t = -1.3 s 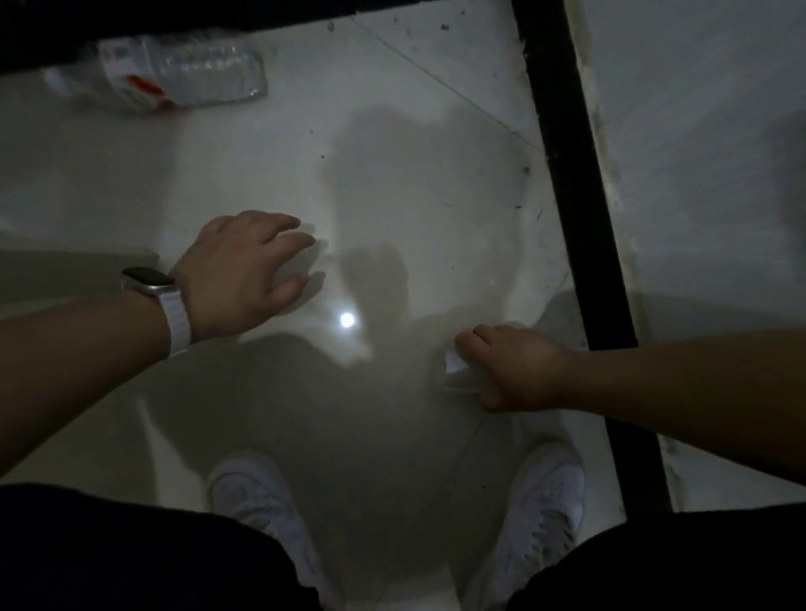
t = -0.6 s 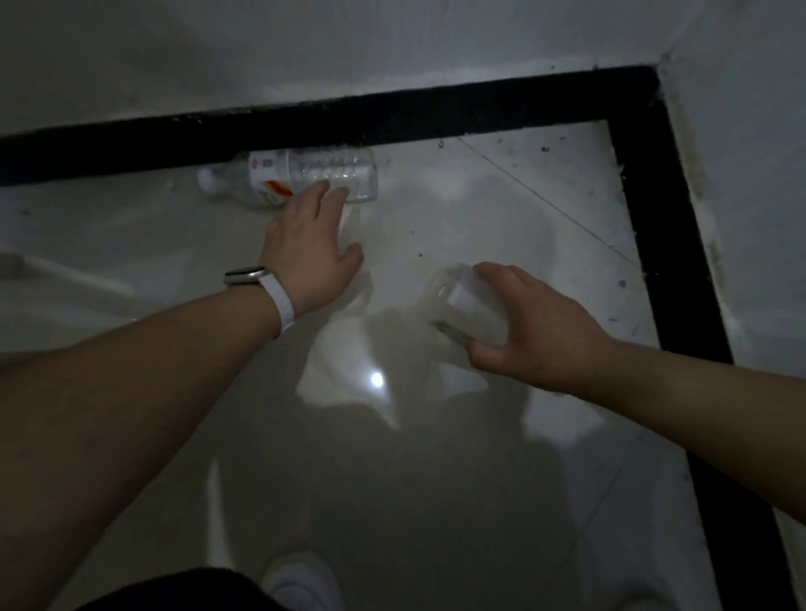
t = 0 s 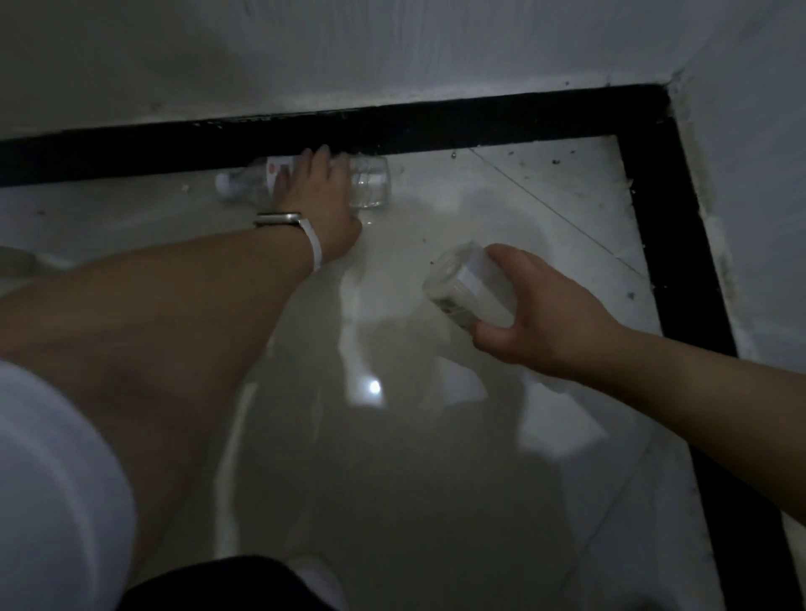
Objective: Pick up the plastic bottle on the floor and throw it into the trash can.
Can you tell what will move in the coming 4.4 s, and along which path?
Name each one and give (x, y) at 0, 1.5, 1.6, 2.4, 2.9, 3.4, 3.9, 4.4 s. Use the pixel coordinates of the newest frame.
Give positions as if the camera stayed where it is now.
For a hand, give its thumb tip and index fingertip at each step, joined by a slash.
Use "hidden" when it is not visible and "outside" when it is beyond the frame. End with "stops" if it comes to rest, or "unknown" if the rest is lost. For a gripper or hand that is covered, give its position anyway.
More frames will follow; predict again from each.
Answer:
clear round bottle with red and white label: (302, 181) (512, 387) (612, 453) hidden hidden hidden hidden hidden
clear square bottle with green and orange label: (469, 290) outside hidden hidden hidden hidden hidden hidden
left hand: (347, 218)/(340, 157) (668, 478)/(477, 313) unknown
right hand: (467, 326)/(482, 242) outside unknown

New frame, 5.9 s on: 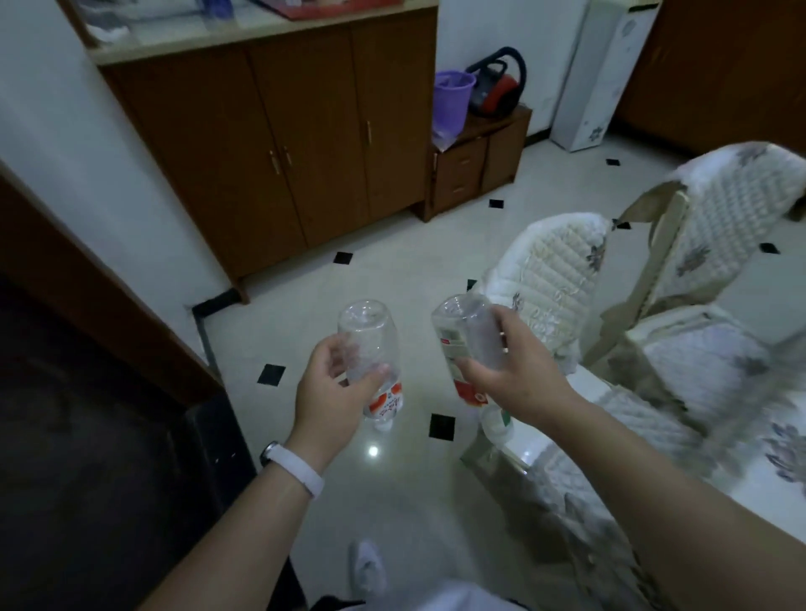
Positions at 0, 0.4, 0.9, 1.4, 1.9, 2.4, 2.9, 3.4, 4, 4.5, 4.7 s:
clear round bottle with red and white label: (373, 362) (340, 263) (339, 172) (381, 129) (424, 88) (506, 82) (562, 66) (596, 41) (673, 31) (743, 21) (767, 29)
clear square bottle with green and orange label: (472, 359) (426, 280) (399, 171) (436, 134) (468, 82) (546, 91) (598, 69) (627, 40) (702, 36) (772, 25) (792, 31)
left hand: (385, 367)/(358, 337) (349, 267)/(332, 237) (345, 173)/(334, 157) (386, 132)/(379, 117) (429, 88)/(426, 81) (508, 86)/(510, 72) (564, 68)/(565, 61) (599, 38)/(603, 38) (675, 32)/(679, 26) (744, 22)/(751, 15) (768, 30)/(775, 25)
right hand: (453, 356)/(472, 320) (409, 275)/(435, 242) (391, 170)/(405, 150) (431, 135)/(442, 118) (462, 75)/(479, 70) (542, 84)/(561, 84) (594, 68)/(610, 60) (623, 39)/(641, 31) (701, 35)/(722, 25) (770, 24)/(791, 15) (792, 29)/outside

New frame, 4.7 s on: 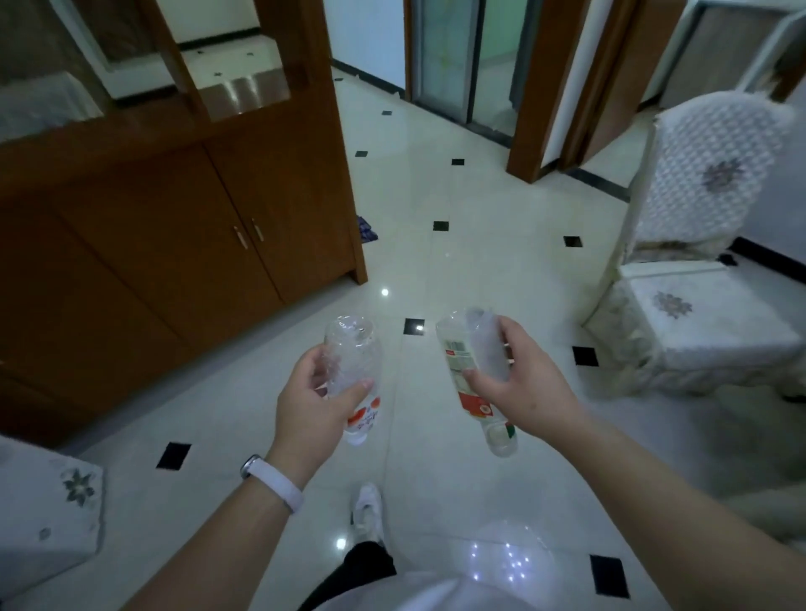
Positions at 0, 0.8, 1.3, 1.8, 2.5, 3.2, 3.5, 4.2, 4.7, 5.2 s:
clear round bottle with red and white label: (354, 375) (422, 200) (487, 125) (515, 100) (591, 69) (664, 54) (694, 44) (743, 85) (745, 134) (709, 190)
clear square bottle with green and orange label: (477, 375) (497, 218) (552, 160) (565, 117) (629, 83) (696, 72) (726, 50) (769, 89) (762, 136) (718, 194)
left hand: (370, 383)/(342, 349) (425, 200)/(418, 181) (495, 120)/(487, 112) (517, 94)/(516, 87) (593, 64)/(595, 56) (668, 46)/(671, 43) (698, 36)/(704, 30) (746, 78)/(751, 75) (744, 127)/(750, 127) (707, 185)/(716, 184)
right hand: (461, 368)/(478, 329) (483, 197)/(505, 186) (546, 138)/(564, 130) (557, 98)/(574, 92) (628, 65)/(643, 63) (695, 56)/(713, 55) (725, 38)/(745, 34) (771, 78)/(789, 78) (763, 127)/(780, 129) (720, 185)/(732, 193)

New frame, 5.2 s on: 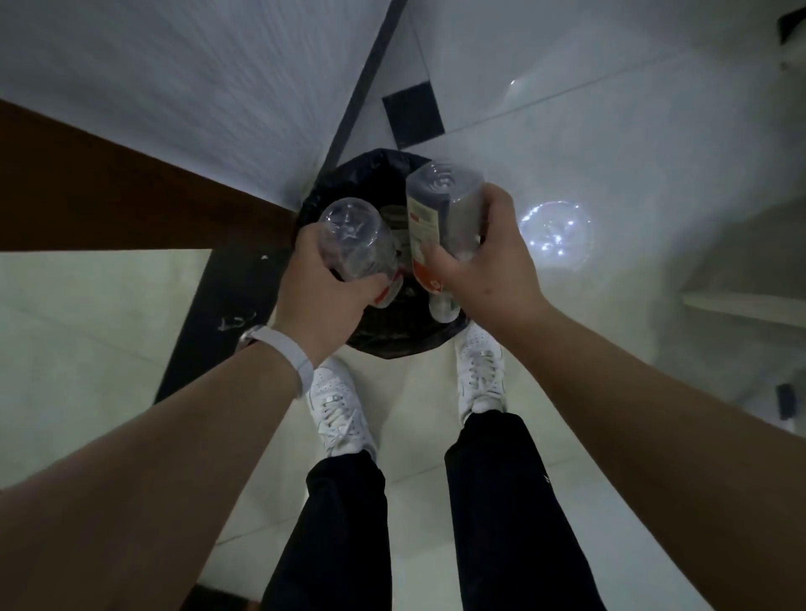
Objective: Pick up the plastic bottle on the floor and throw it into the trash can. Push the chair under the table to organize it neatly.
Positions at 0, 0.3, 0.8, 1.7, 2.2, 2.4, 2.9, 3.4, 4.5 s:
clear round bottle with red and white label: (360, 248) (378, 247) (365, 242) (365, 242) hidden hidden hidden hidden hidden
clear square bottle with green and orange label: (443, 233) (422, 234) (412, 236) (412, 236) (412, 236) hidden hidden hidden hidden
left hand: (384, 276)/(344, 232) (384, 269)/(357, 234) (371, 214)/(349, 143) unknown
right hand: (424, 243)/(466, 190) (416, 254)/(447, 208) (482, 212)/(506, 145) unknown

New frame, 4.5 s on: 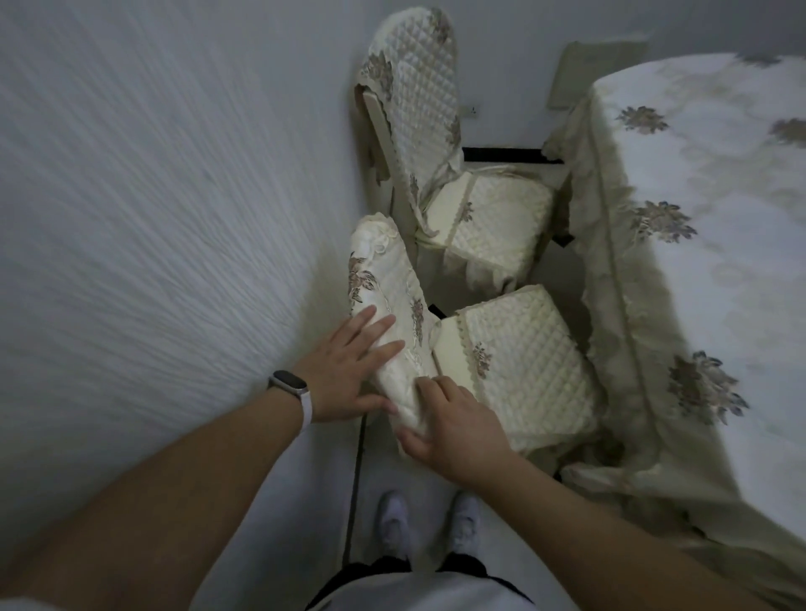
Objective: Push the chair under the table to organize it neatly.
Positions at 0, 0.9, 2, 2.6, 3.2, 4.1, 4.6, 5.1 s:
dining chair with cream quilted cover: (441, 353) (461, 324) (560, 283) (590, 305) (588, 294) (594, 267) (602, 251) (602, 264)
left hand: (400, 400)/(400, 338) (453, 342)/(450, 283) (680, 212)/(684, 190) (666, 159)/(680, 127) (640, 168)/(662, 134) (666, 129)/(688, 125) (655, 119)/(683, 114) (637, 157)/(662, 141)
right hand: (397, 434)/(415, 389) (453, 367)/(467, 334) (678, 239)/(713, 237) (710, 216)/(752, 219) (693, 218)/(731, 229) (676, 197)/(703, 215) (670, 190)/(693, 210) (673, 231)/(705, 250)

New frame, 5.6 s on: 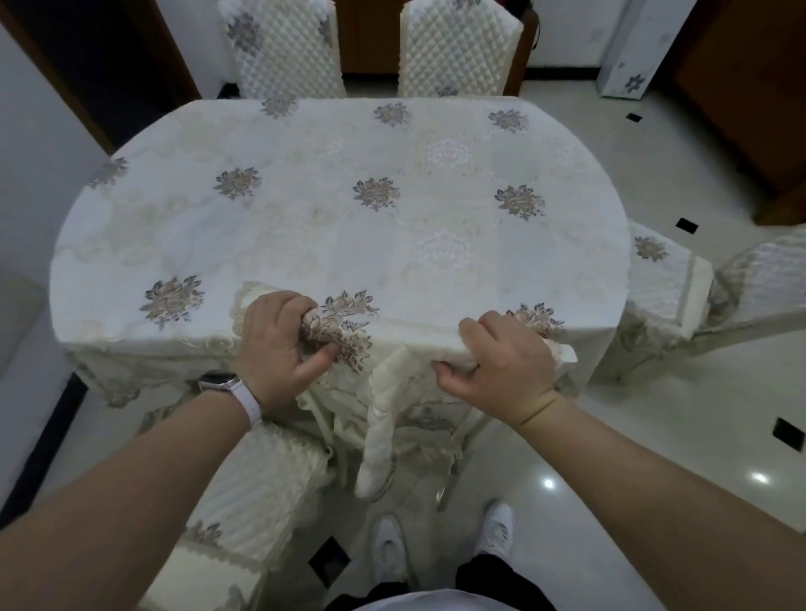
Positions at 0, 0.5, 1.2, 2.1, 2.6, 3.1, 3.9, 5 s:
dining chair with cream quilted cover: (403, 384) (431, 396) (432, 384) (429, 373) (448, 391) (403, 404) hidden hidden
dining chair with cream quilted cover: (233, 510) (233, 510) (233, 510) (233, 510) (233, 510) (233, 510) (233, 510) outside
left hand: (331, 337)/(311, 303) (379, 384)/(354, 351) (377, 375)/(359, 347) (375, 367)/(362, 341) (356, 430)/(329, 402) (213, 576)/(175, 555) outside outside
right hand: (444, 347)/(471, 338) (489, 371)/(499, 347) (473, 370)/(490, 347) (475, 367)/(480, 345) (430, 386)/(411, 358) (308, 477)/(269, 446) outside outside

